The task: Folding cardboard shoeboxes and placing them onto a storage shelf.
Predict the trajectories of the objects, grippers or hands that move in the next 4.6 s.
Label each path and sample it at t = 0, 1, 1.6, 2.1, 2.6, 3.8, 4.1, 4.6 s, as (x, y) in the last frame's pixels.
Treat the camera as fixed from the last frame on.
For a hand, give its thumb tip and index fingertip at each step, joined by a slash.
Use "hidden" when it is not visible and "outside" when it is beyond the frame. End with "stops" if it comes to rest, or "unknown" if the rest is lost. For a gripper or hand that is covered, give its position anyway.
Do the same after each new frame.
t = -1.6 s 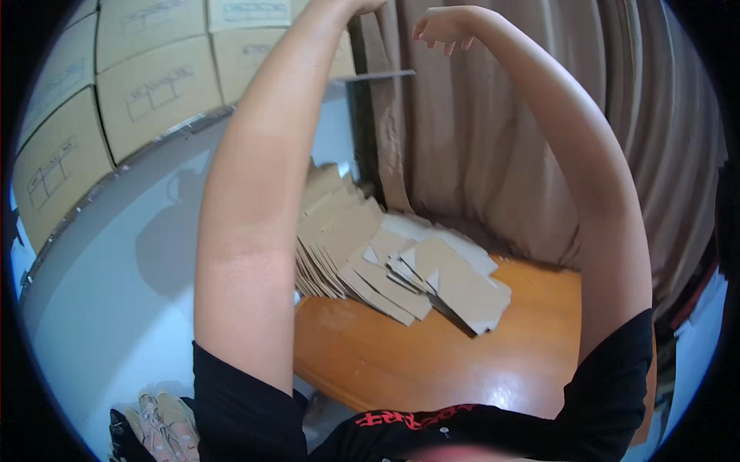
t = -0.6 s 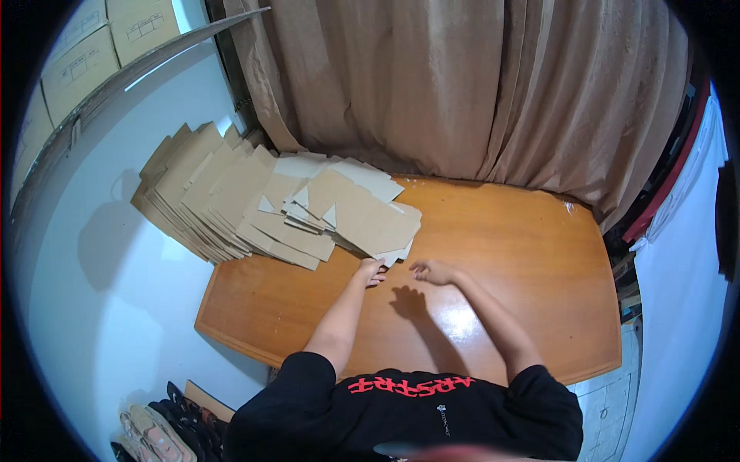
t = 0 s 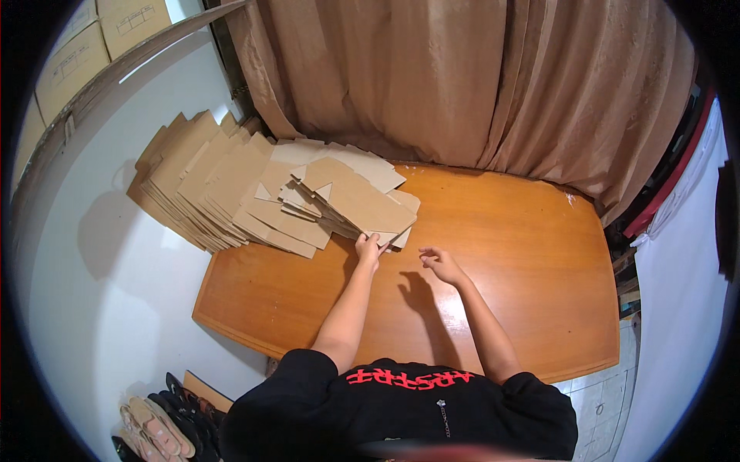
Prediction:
brown cardboard shoebox: (358, 200) (360, 207) (375, 171) (404, 196) (416, 208) (454, 287) stops
left hand: (378, 236)/(376, 230) (368, 261)/(367, 254) (380, 250)/(379, 245) (405, 229)/(398, 219) (398, 232)/(400, 253) (412, 263)/(405, 264) (419, 298)/(405, 275) (383, 291)/(385, 279)
right hand: (422, 259)/(420, 252) (373, 257)/(383, 239) (421, 224)/(420, 219) (427, 267)/(425, 255) (442, 278)/(460, 259) (517, 301)/(518, 290) (513, 304)/(519, 293) (514, 314)/(526, 298)

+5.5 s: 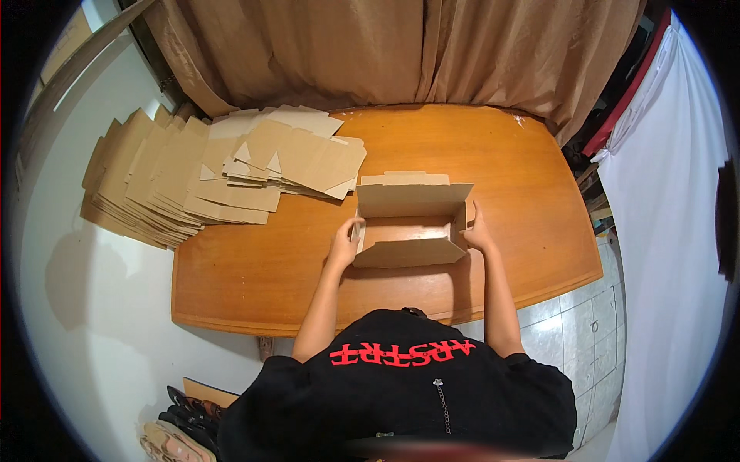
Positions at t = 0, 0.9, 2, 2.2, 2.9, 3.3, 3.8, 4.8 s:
left hand: (360, 240)/(361, 217) (380, 269)/(358, 218) (402, 259)/(389, 225) unknown
right hand: (465, 231)/(477, 201) (462, 235)/(458, 214) (444, 219)/(458, 203) (436, 226)/(455, 202) (428, 231)/(455, 197) (427, 228)/(453, 198) (427, 227)/(452, 198) (440, 215)/(454, 199)

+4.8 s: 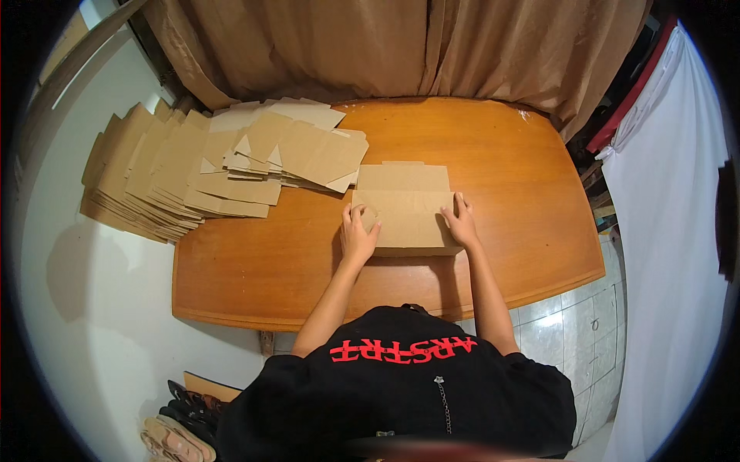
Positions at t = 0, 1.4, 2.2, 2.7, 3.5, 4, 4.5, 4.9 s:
brown cardboard shoebox: (404, 216) (399, 177) (392, 205) (396, 205) (398, 204) (383, 224) (367, 240) (297, 155)
left hand: (379, 225)/(366, 211) (405, 222)/(373, 188) (405, 260)/(402, 246) (373, 224)/(344, 200) (372, 224)/(361, 215) (338, 219)/(318, 209) (324, 241)/(302, 237) (246, 179)/(209, 166)
right hand: (443, 210)/(458, 194) (459, 200)/(466, 193) (455, 206)/(456, 208) (429, 218)/(452, 193) (425, 233)/(436, 217) (415, 271)/(428, 237) (405, 300)/(421, 241) (352, 235)/(375, 163)

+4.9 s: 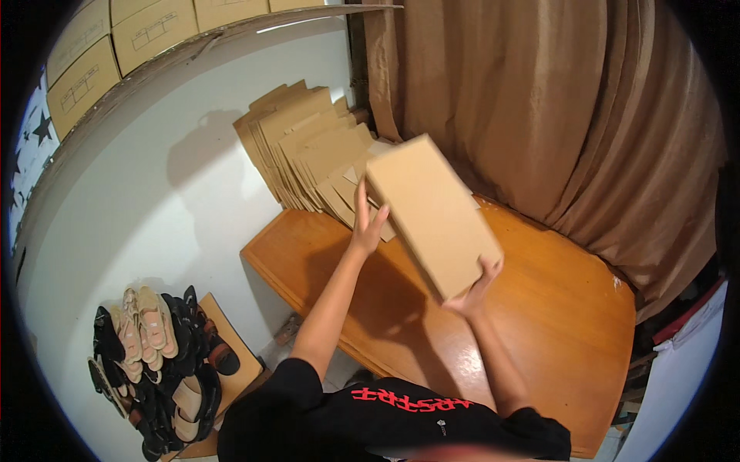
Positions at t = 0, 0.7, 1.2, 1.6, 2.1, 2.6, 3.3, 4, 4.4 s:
brown cardboard shoebox: (434, 217) outside outside outside outside hidden hidden hidden hidden
brown cardboard shoebox: (434, 216) (434, 216) (434, 216) (434, 216) (434, 216) (434, 216) (437, 219) (433, 194) (469, 211)
left hand: (388, 209)/(365, 179) (326, 44)/(315, 7) (325, 41)/(309, 8) (324, 40)/(309, 8) (324, 41)/(309, 7) (366, 106)/(361, 86) (429, 249)/(425, 245) (426, 228)/(408, 226) (443, 227)/(445, 232)
right hand: (433, 299)/(483, 258) outside outside outside outside (384, 65)/(406, 47) (429, 266)/(455, 241) (452, 243)/(454, 246) (470, 264)/(491, 257)

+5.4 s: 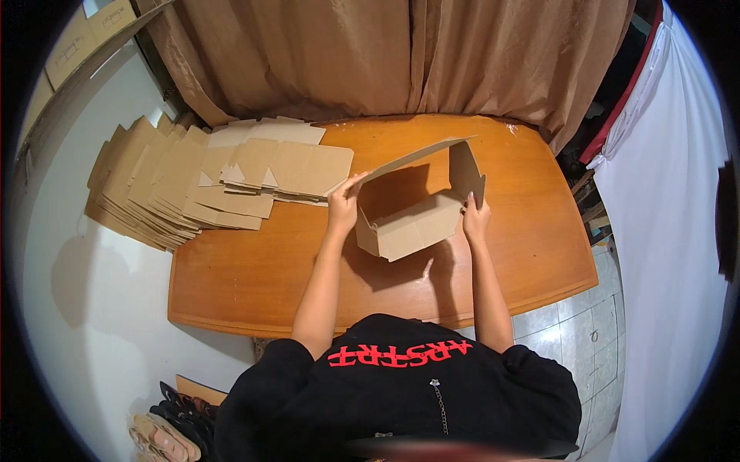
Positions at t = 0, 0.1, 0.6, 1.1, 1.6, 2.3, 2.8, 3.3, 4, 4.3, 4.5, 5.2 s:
brown cardboard shoebox: (416, 202) (413, 205) (401, 211) (399, 218) (401, 217) (402, 224) stops
left hand: (357, 185)/(364, 175) (351, 185)/(355, 179) (360, 196)/(346, 188) (330, 221)/(327, 216) (340, 227)/(337, 216) (375, 265)/(343, 217) (378, 263)/(345, 212) (394, 253)/(375, 214) (396, 252)/(379, 218) (396, 252)/(378, 219) (393, 250)/(378, 220) (382, 243)/(371, 217)
right hand: (470, 194)/(466, 194) (471, 200)/(467, 202) (463, 211)/(456, 224) (468, 224)/(464, 227) (469, 229)/(487, 225) (460, 205)/(469, 184) (439, 220)/(448, 204) (466, 213)/(478, 207) (429, 221)/(448, 199) (428, 227)/(446, 202) (422, 226)/(447, 201) (421, 221)/(446, 197)

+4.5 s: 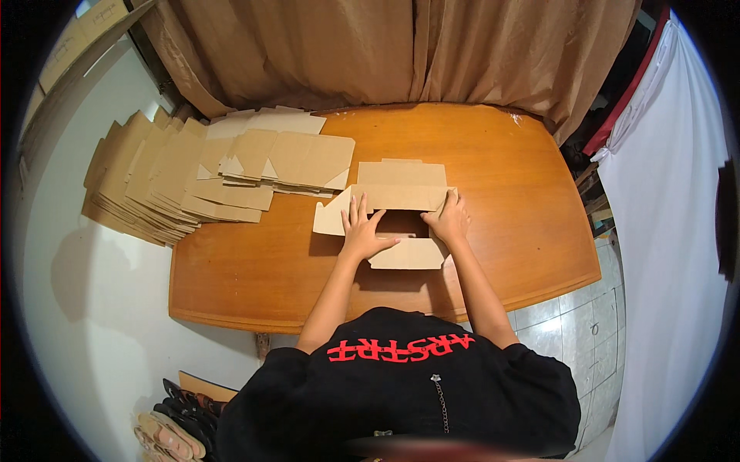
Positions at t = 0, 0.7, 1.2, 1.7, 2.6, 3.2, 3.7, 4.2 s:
brown cardboard shoebox: (402, 217) (404, 217) (404, 218) (403, 218) (405, 212) (402, 195) (369, 191) (388, 207)
left hand: (397, 242)/(382, 211) (386, 235)/(375, 209) (392, 243)/(381, 217) (379, 264)/(377, 238) (376, 216)/(354, 200) (373, 218)/(348, 198) (410, 243)/(414, 226) (387, 252)/(377, 240)
right hand: (427, 218)/(452, 192) (425, 212)/(452, 189) (425, 213)/(452, 189) (433, 201)/(451, 189) (431, 215)/(454, 190) (447, 203)/(467, 193) (444, 192)/(443, 190) (439, 207)/(439, 204)

